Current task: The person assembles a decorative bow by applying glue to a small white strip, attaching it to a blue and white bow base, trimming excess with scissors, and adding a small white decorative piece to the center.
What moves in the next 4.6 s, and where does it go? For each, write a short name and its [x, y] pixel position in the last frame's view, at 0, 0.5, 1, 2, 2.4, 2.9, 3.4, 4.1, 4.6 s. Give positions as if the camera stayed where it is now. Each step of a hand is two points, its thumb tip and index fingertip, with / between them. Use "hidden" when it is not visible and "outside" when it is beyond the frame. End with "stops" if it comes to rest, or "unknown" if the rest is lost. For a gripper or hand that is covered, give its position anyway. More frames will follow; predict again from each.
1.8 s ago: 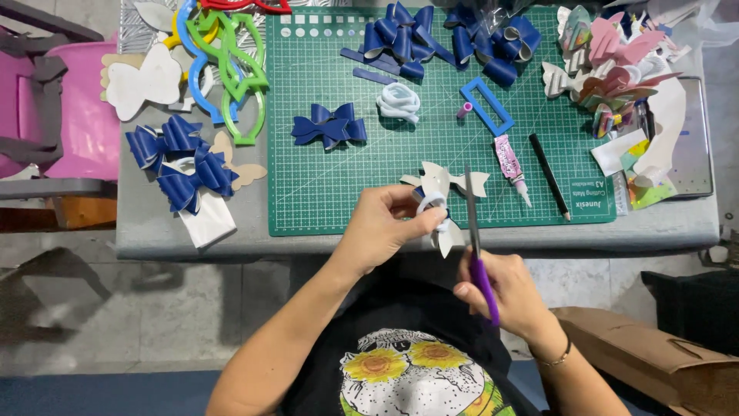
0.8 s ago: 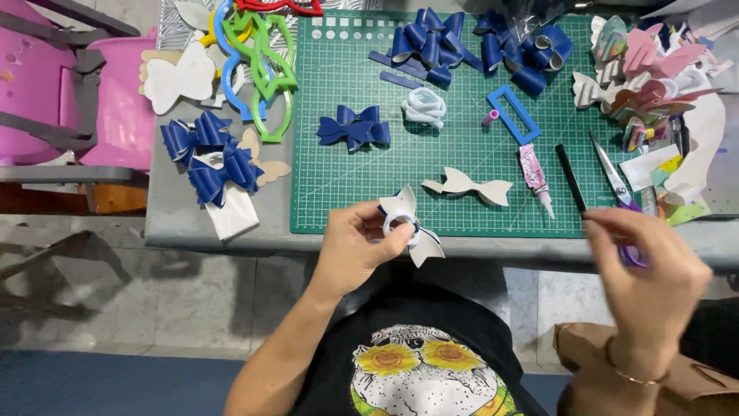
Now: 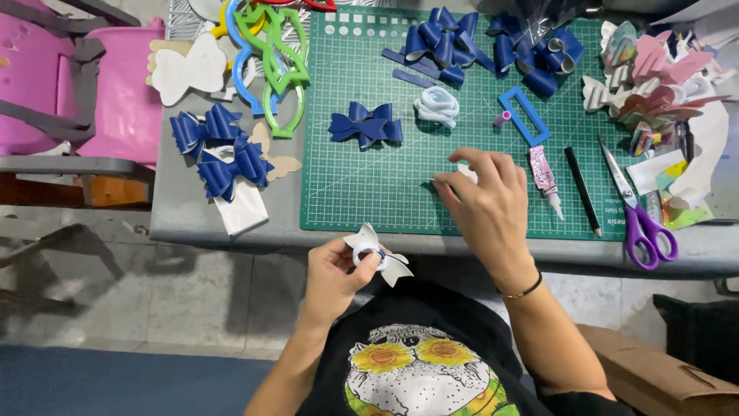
blue and white bow with white hair tie: [374, 253] [382, 256] [418, 247] [450, 217] [454, 231] [451, 247] [460, 265] [462, 263] [470, 267]
small blue and white strip offcut: [439, 181] [596, 130] hidden hidden hidden hidden hidden hidden hidden
left hand: [384, 258]/[376, 249] [386, 256]/[386, 257] [424, 250]/[424, 247] [457, 233]/[450, 221] [451, 240]/[450, 230] [457, 260]/[452, 249] [461, 276]/[458, 260] [469, 278]/[464, 263] [480, 278]/[472, 269]
right hand: [442, 174]/[443, 179] [606, 130]/[612, 135] outside [467, 224]/[470, 226] [467, 232]/[471, 232] [464, 251]/[473, 244] [461, 266]/[468, 258] [467, 270]/[487, 256] [484, 273]/[493, 254]

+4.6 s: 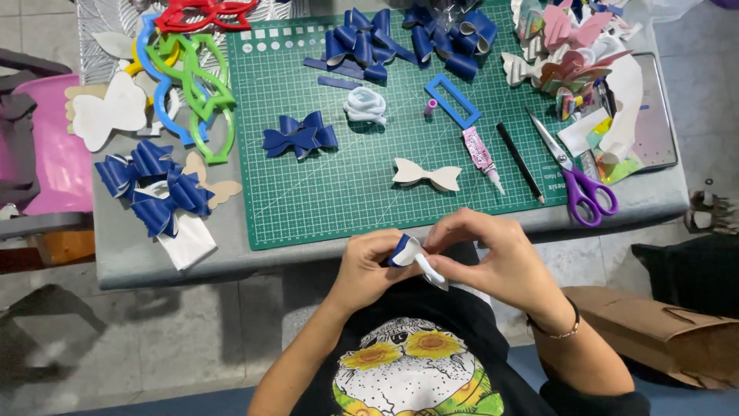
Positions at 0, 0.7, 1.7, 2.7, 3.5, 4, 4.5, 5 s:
blue and white bow with white hair tie: [415, 258] [422, 284] [423, 300] [420, 311] [426, 313] [426, 314] [427, 314] [391, 266]
pink glue tube: [482, 156] [483, 146] [519, 244] [491, 244] [496, 245] [496, 248] [498, 248] [557, 135]
left hand: [428, 266]/[420, 259] [397, 297]/[419, 281] [405, 294]/[415, 296] [397, 303]/[416, 303] [401, 307]/[420, 309] [402, 305]/[420, 308] [404, 304]/[422, 308] [389, 270]/[385, 252]
right hand: [427, 261]/[430, 242] [492, 161]/[498, 156] [487, 278]/[481, 274] [477, 270]/[470, 267] [480, 267]/[471, 263] [481, 267]/[471, 265] [481, 267]/[472, 264] [540, 138]/[560, 137]

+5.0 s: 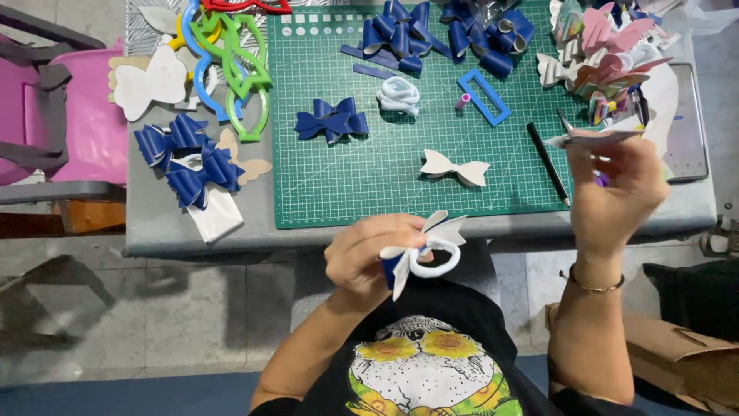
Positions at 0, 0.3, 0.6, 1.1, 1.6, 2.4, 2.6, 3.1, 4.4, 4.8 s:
blue and white bow with white hair tie: [424, 251] [420, 237] [416, 231] [417, 232] [407, 237] [404, 245] [404, 246] [367, 238] [382, 231] [392, 227]
pink glue tube: [595, 138] [518, 171] stops
small pointed blue and white scrap: hidden hidden hidden hidden hidden hidden hidden hidden [646, 20] [584, 80]
left hand: [422, 255]/[418, 238] [421, 240]/[420, 229] [408, 239]/[419, 224] [435, 234]/[427, 221] [419, 242]/[423, 226] [415, 252]/[429, 244] [412, 253]/[428, 246] [369, 240]/[382, 236] [388, 232]/[396, 229] [401, 230]/[405, 223]
right hand: [574, 141]/[596, 141] [521, 163]/[522, 175] [556, 169]/[530, 172] [454, 241]/[459, 215] [444, 246]/[453, 246] [451, 275]/[446, 270] [445, 267]/[447, 266] [614, 224]/[610, 222] [652, 24]/[660, 24] [673, 40]/[650, 40]

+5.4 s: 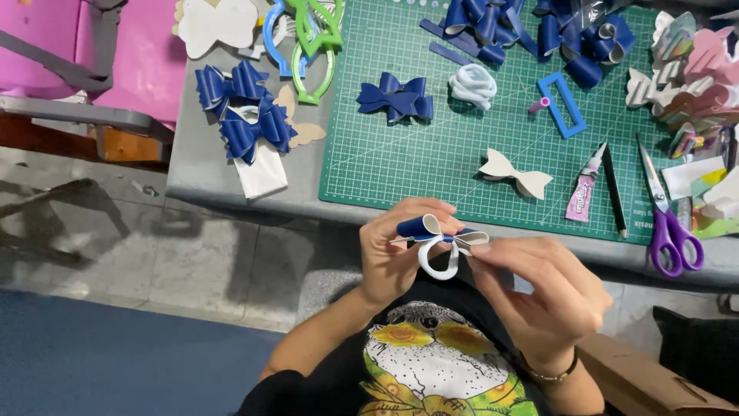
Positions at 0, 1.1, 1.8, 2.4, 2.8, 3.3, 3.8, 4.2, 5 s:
blue and white bow with white hair tie: [443, 240] [442, 245] [446, 247] [448, 250] [444, 247] [446, 247] [448, 249] [444, 247] [445, 260]
small pointed blue and white scrap: [466, 250] [454, 250] [461, 253] [462, 256] [473, 260] [462, 254] [459, 256] [497, 259] [508, 272]
left hand: [448, 245]/[453, 232] [442, 246]/[452, 238] [450, 250]/[457, 239] [454, 253]/[460, 243] [450, 251]/[457, 238] [446, 255]/[458, 242] [445, 250]/[459, 242] [445, 252]/[458, 243] [451, 264]/[454, 253]
right hand: [475, 249]/[484, 248] [466, 246]/[468, 253] [471, 250]/[474, 255] [476, 251]/[478, 259] [489, 257]/[490, 266] [475, 249]/[477, 260] [472, 250]/[475, 259] [510, 252]/[517, 264] [523, 263]/[530, 276]

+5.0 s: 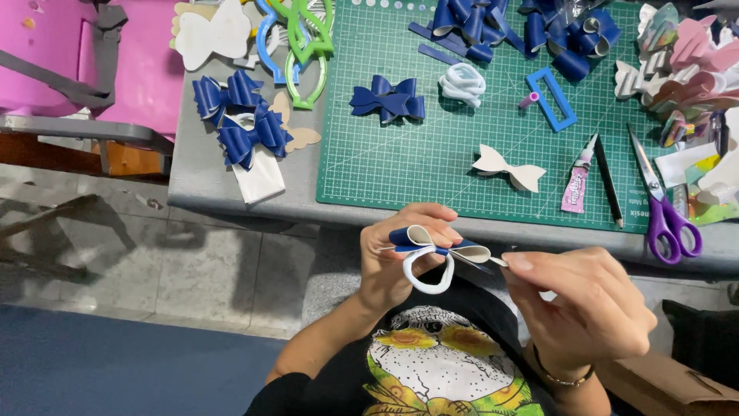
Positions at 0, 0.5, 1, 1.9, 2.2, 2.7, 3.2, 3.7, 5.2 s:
blue and white bow with white hair tie: [436, 253] [436, 258] [441, 258] [448, 250] [405, 234] [403, 240] [392, 233] [396, 185] [391, 175]
white-backed bow piece: [509, 169] [509, 169] [509, 169] [509, 169] [509, 169] [509, 169] [509, 169] [507, 172] [462, 178]
small pointed blue and white scrap: [499, 262] [499, 266] [469, 282] [488, 278] [675, 228] outside hidden hidden hidden
left hand: [442, 257]/[446, 246] [444, 264]/[448, 252] [449, 264]/[452, 251] [453, 254]/[456, 242] [409, 235]/[420, 224] [407, 240]/[414, 234] [396, 235]/[403, 228] [407, 184]/[409, 180] [401, 177]/[405, 171]
right hand: [514, 253]/[521, 265] [513, 255]/[521, 267] [490, 278]/[493, 287] [509, 270]/[514, 281] [690, 220]/[699, 228] outside outside [526, 184]/[540, 160] [523, 165]/[510, 177]

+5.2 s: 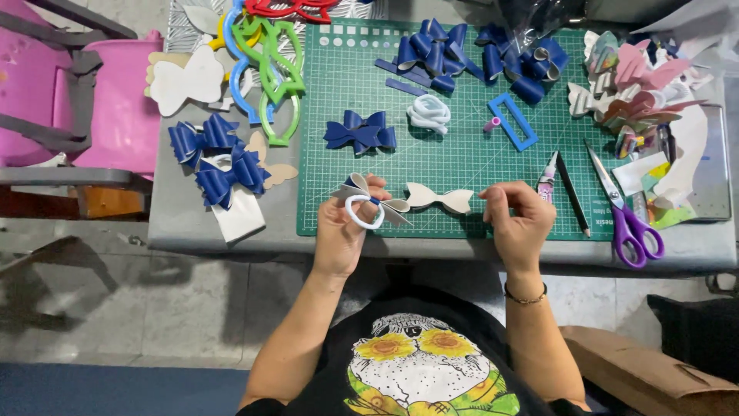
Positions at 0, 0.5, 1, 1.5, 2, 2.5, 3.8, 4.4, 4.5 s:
blue and white bow with white hair tie: [369, 202] [368, 205] [366, 205] [365, 205] [366, 211] [423, 241] [437, 245] [442, 250] [443, 251]
pink glue tube: [546, 185] [546, 185] [546, 185] [548, 195] [541, 230] [556, 204] [454, 224] [460, 232] [461, 233]
left hand: [380, 204]/[383, 197] [379, 206]/[381, 201] [376, 207]/[378, 201] [374, 208]/[377, 204] [376, 212]/[379, 207] [439, 246]/[436, 240] [448, 248]/[454, 242] [450, 253]/[455, 246] [451, 256]/[454, 248]
right hand: [494, 184]/[483, 195] [492, 187]/[482, 198] [504, 196]/[502, 203] [537, 215]/[544, 206] [535, 250]/[539, 245] [592, 219]/[594, 203] [471, 240]/[464, 233] [464, 241]/[465, 242] [463, 242]/[463, 247]

